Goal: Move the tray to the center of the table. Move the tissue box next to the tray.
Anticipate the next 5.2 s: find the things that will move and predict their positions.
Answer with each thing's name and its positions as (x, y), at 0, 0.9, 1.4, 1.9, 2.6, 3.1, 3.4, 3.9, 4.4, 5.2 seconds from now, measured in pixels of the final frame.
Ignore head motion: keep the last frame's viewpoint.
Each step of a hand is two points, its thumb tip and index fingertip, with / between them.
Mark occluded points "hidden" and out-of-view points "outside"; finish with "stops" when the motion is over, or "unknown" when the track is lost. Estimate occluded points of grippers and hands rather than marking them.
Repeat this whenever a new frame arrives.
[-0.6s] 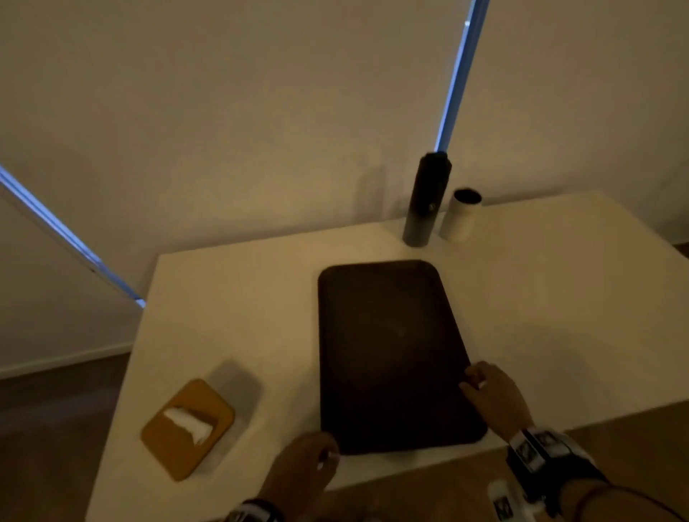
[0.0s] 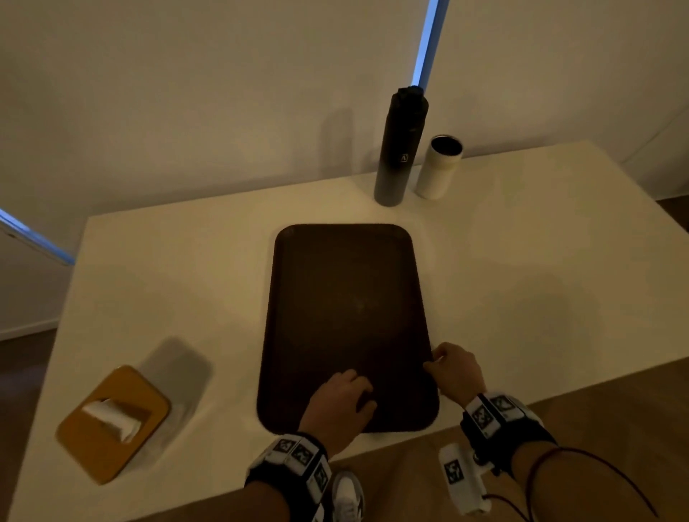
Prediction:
dark brown tray: (346, 321) (295, 274) (282, 251) (283, 238) (281, 239) (281, 240) (280, 240) (275, 236) (280, 233) (280, 233)
tissue box with orange lid: (113, 423) (113, 423) (113, 423) (113, 423) (113, 423) (113, 423) (113, 423) (113, 423) (113, 423) (130, 389)
left hand: (377, 396)/(375, 383) (308, 350)/(312, 332) (246, 319)/(254, 309) (231, 295)/(241, 287) (220, 298)/(232, 286) (220, 296)/(231, 286) (219, 298)/(230, 288) (225, 284)/(227, 275) (112, 383)/(112, 370) (58, 406)/(69, 400)
right hand: (427, 364)/(430, 365) (408, 342)/(405, 346) (345, 291)/(345, 269) (335, 274)/(333, 265) (328, 278)/(327, 269) (327, 282)/(326, 271) (327, 283)/(326, 272) (303, 285)/(305, 266) (200, 391)/(197, 361) (138, 396)/(148, 367)

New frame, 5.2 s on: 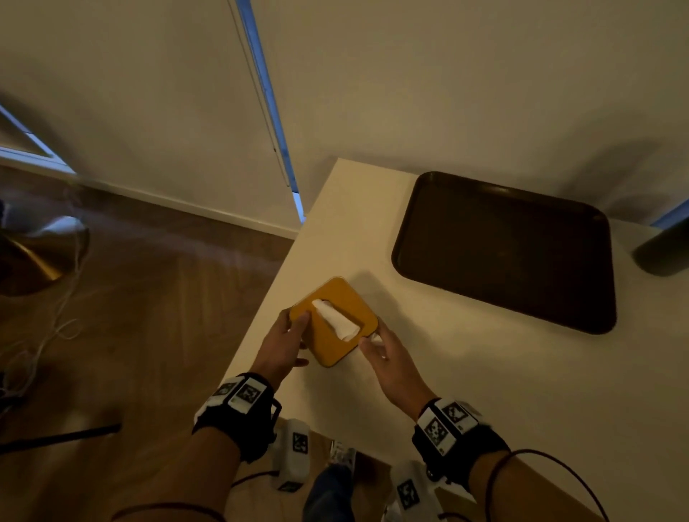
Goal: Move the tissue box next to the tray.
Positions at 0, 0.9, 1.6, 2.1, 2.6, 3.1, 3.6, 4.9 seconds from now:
tissue box with orange lid: (334, 321) (359, 182) (365, 172) (362, 164) (365, 162) (360, 154) stops
left hand: (305, 310)/(302, 307) (342, 168)/(336, 179) (349, 160)/(342, 172) (351, 156)/(328, 166) (359, 182)/(346, 171) (341, 168)/(342, 157) (334, 163)/(337, 153) (334, 164)/(335, 155)
right hand: (361, 337)/(366, 314) (376, 181)/(382, 179) (383, 173)/(387, 171) (395, 155)/(405, 157) (386, 166)/(388, 162) (377, 168)/(381, 168) (372, 166)/(377, 166) (370, 165)/(379, 164)

